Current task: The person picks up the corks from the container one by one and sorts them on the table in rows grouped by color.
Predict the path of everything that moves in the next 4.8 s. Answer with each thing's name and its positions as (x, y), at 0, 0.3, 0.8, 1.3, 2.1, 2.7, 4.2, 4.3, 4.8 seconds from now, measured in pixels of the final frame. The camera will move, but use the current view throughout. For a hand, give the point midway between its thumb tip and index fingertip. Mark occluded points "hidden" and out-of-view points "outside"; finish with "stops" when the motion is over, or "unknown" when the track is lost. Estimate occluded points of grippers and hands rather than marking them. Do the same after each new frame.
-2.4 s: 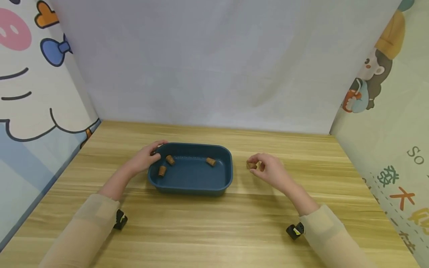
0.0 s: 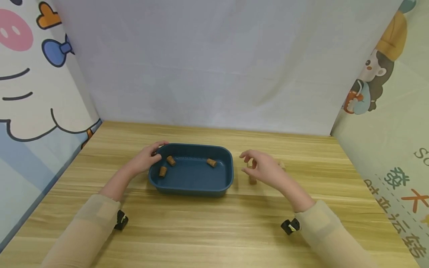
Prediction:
brown cork: (211, 162) (211, 162) (211, 162) (210, 162) (210, 167) (209, 162) (264, 170) (265, 172) (264, 178)
right hand: (237, 162) (225, 157) (209, 159) (206, 159) (206, 164) (206, 162) (258, 168) (259, 170) (259, 176)

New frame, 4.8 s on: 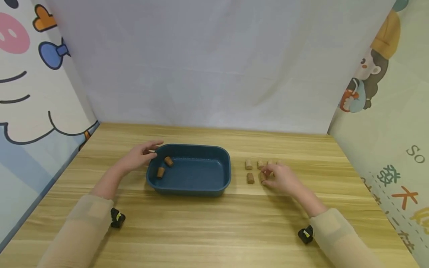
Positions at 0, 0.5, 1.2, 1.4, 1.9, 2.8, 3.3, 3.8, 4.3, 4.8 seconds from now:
right hand: (257, 175) (258, 176) (257, 173) (258, 169) (244, 162) (186, 162) (169, 167) (163, 169) stops

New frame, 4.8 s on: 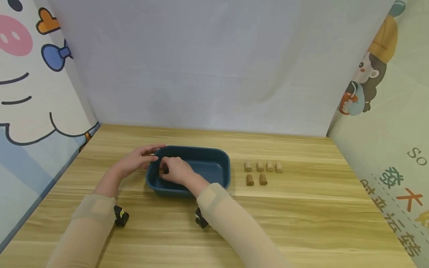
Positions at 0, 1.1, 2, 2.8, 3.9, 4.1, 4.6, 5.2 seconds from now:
brown cork: (162, 173) (182, 169) (210, 159) (254, 159) (276, 177) (274, 179) stops
right hand: (162, 170) (179, 166) (206, 160) (245, 161) (268, 176) (267, 177) (266, 178) (263, 168)

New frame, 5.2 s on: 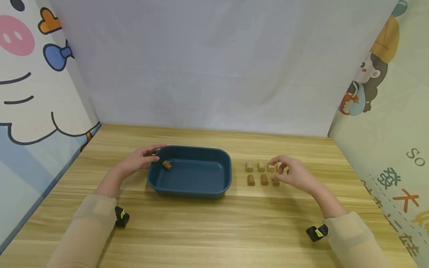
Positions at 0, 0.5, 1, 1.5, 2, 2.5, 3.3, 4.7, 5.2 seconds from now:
brown cork: (167, 165) (167, 165) (167, 165) (167, 165) (167, 165) (167, 165) (171, 173) (207, 151) (234, 145)
right hand: (265, 168) (239, 161) (207, 155) (181, 154) (171, 158) (167, 162) (170, 170) (202, 150) (228, 144)

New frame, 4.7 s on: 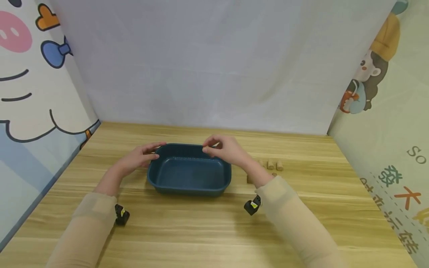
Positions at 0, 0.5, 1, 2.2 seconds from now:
brown cork: (206, 150) (234, 144) (263, 147) (286, 176)
right hand: (201, 148) (228, 142) (256, 146) (279, 173)

